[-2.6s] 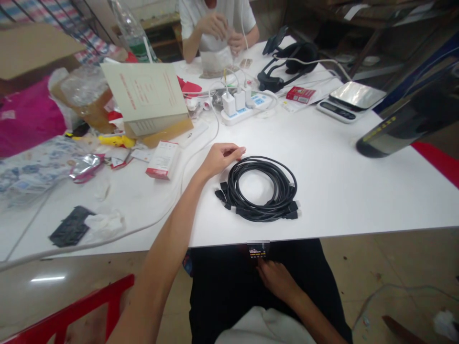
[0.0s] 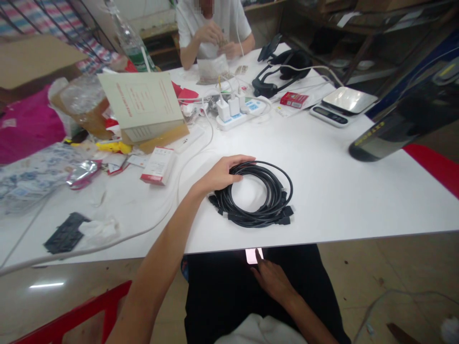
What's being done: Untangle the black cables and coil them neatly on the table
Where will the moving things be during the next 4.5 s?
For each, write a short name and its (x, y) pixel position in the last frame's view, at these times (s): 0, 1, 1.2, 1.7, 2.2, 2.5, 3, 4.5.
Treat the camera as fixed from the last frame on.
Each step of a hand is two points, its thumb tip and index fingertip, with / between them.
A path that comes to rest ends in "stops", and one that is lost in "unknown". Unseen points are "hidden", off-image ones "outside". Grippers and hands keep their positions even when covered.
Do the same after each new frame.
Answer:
black HDMI cable: (256, 191) (302, 168) (303, 166) (294, 129) (292, 135) stops
black HDMI cable: (254, 194) (301, 171) (302, 169) (292, 131) (292, 138) stops
black HDMI cable: (253, 196) (300, 173) (301, 171) (292, 133) (292, 140) stops
black HDMI cable: (253, 198) (300, 175) (301, 173) (292, 135) (292, 142) stops
left hand: (247, 180)/(258, 161) (286, 145)/(288, 136) (252, 145)/(252, 143) (232, 145)/(233, 144) (233, 144)/(234, 144) (235, 146)/(229, 147) (235, 151)/(230, 146) (231, 143)/(230, 145)
right hand: (255, 268)/(255, 251) (313, 228)/(318, 224) (285, 199)/(296, 181) (275, 156)/(289, 147) (304, 131)/(305, 136) (315, 125)/(316, 124) (316, 129)/(317, 131) (321, 120)/(320, 124)

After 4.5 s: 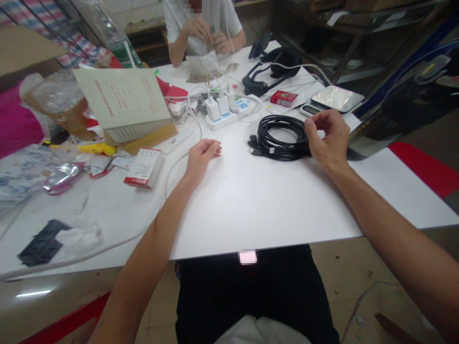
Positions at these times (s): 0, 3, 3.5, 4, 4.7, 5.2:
black HDMI cable: (281, 135) (226, 155) (236, 131) (245, 128) (216, 152) (222, 165)
left hand: (219, 144)/(219, 145) (205, 144)/(216, 150) (199, 138)/(207, 141) (196, 140)/(202, 141) (201, 132)/(208, 142) (212, 149)/(213, 144)
right hand: (308, 120)/(308, 124) (227, 147)/(236, 156) unknown

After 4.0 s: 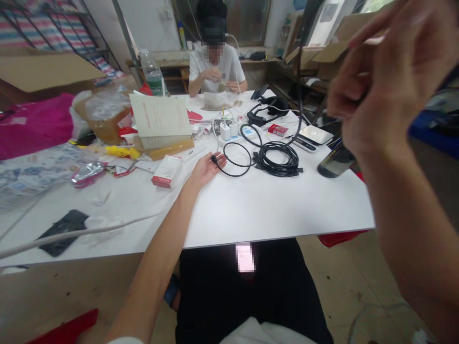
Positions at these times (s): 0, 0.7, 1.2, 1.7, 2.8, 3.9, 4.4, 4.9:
black HDMI cable: (255, 146) (234, 160) (241, 168) (239, 175) (241, 187) (240, 193) stops
left hand: (213, 152)/(218, 153) (220, 146)/(223, 154) (227, 159)/(227, 156) (230, 167)/(229, 159) (235, 166)/(232, 164) (233, 162)/(230, 162) (235, 164)/(233, 163) (245, 170)/(243, 170)

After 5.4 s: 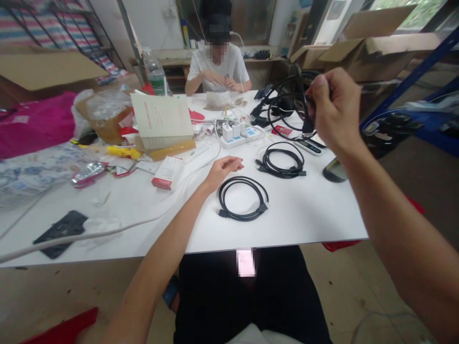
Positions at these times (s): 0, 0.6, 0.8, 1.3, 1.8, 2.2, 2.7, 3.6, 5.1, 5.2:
black HDMI cable: (288, 103) (243, 161) (243, 162) (254, 156) (269, 145) (235, 173) (238, 166) (241, 178) (248, 200) (248, 200)
left hand: (240, 162)/(243, 162) (224, 152)/(229, 152) (227, 156)/(230, 151) (224, 163)/(226, 155) (224, 164)/(225, 156) (224, 162)/(229, 157) (225, 145)/(232, 152) (233, 155)/(234, 160) (248, 176)/(246, 175) (248, 174)/(246, 174)
right hand: (314, 74)/(309, 97) (231, 174)/(237, 162) (237, 176)/(235, 164) (330, 65)/(308, 92) outside/(345, 38) (233, 178)/(236, 180) (229, 189)/(232, 185) (227, 201)/(237, 196) (266, 169)/(273, 166) (266, 170)/(272, 165)

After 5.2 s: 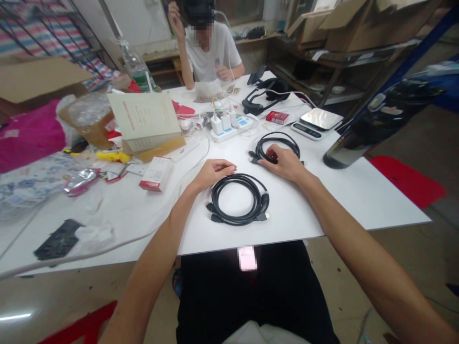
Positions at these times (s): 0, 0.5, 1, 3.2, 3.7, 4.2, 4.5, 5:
black HDMI cable: (278, 150) (278, 148) (278, 147) (225, 120) (229, 127) (229, 129) (226, 147) (234, 142)
left hand: (237, 169)/(236, 168) (228, 158)/(230, 160) (229, 158)/(231, 161) (226, 157)/(225, 155) (220, 164)/(220, 161) (222, 164)/(220, 164) (221, 163)/(220, 165) (233, 165)/(232, 161)
right hand: (259, 162)/(266, 157) (262, 157)/(265, 150) (269, 153)/(266, 146) unknown

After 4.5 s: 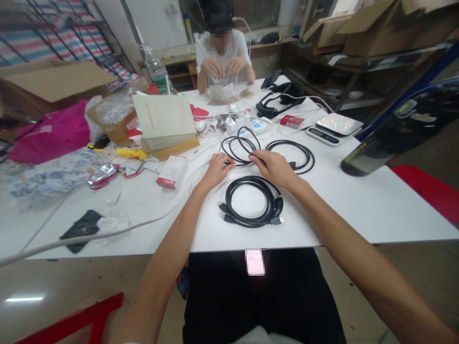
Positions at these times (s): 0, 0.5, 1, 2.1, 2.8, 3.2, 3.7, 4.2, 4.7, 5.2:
black HDMI cable: (242, 148) (250, 143) (251, 147) (251, 151) (253, 153) (251, 154) (236, 148) (239, 148) (243, 166) (252, 186)
left hand: (234, 164)/(233, 166) (247, 166)/(246, 162) (248, 165)/(245, 155) (224, 139)/(241, 146) (237, 142)/(244, 148) (242, 145)/(248, 149) (213, 135)/(220, 150) (209, 136)/(221, 151) (236, 154)/(231, 146) (251, 175)/(253, 167)
right hand: (249, 158)/(252, 163) (248, 168)/(250, 162) (253, 164)/(253, 160) (252, 166)/(251, 161) (244, 178)/(246, 176) (244, 180)/(248, 179) (242, 176)/(248, 158) (256, 150)/(260, 134) (249, 162)/(249, 157) (263, 186)/(264, 190)

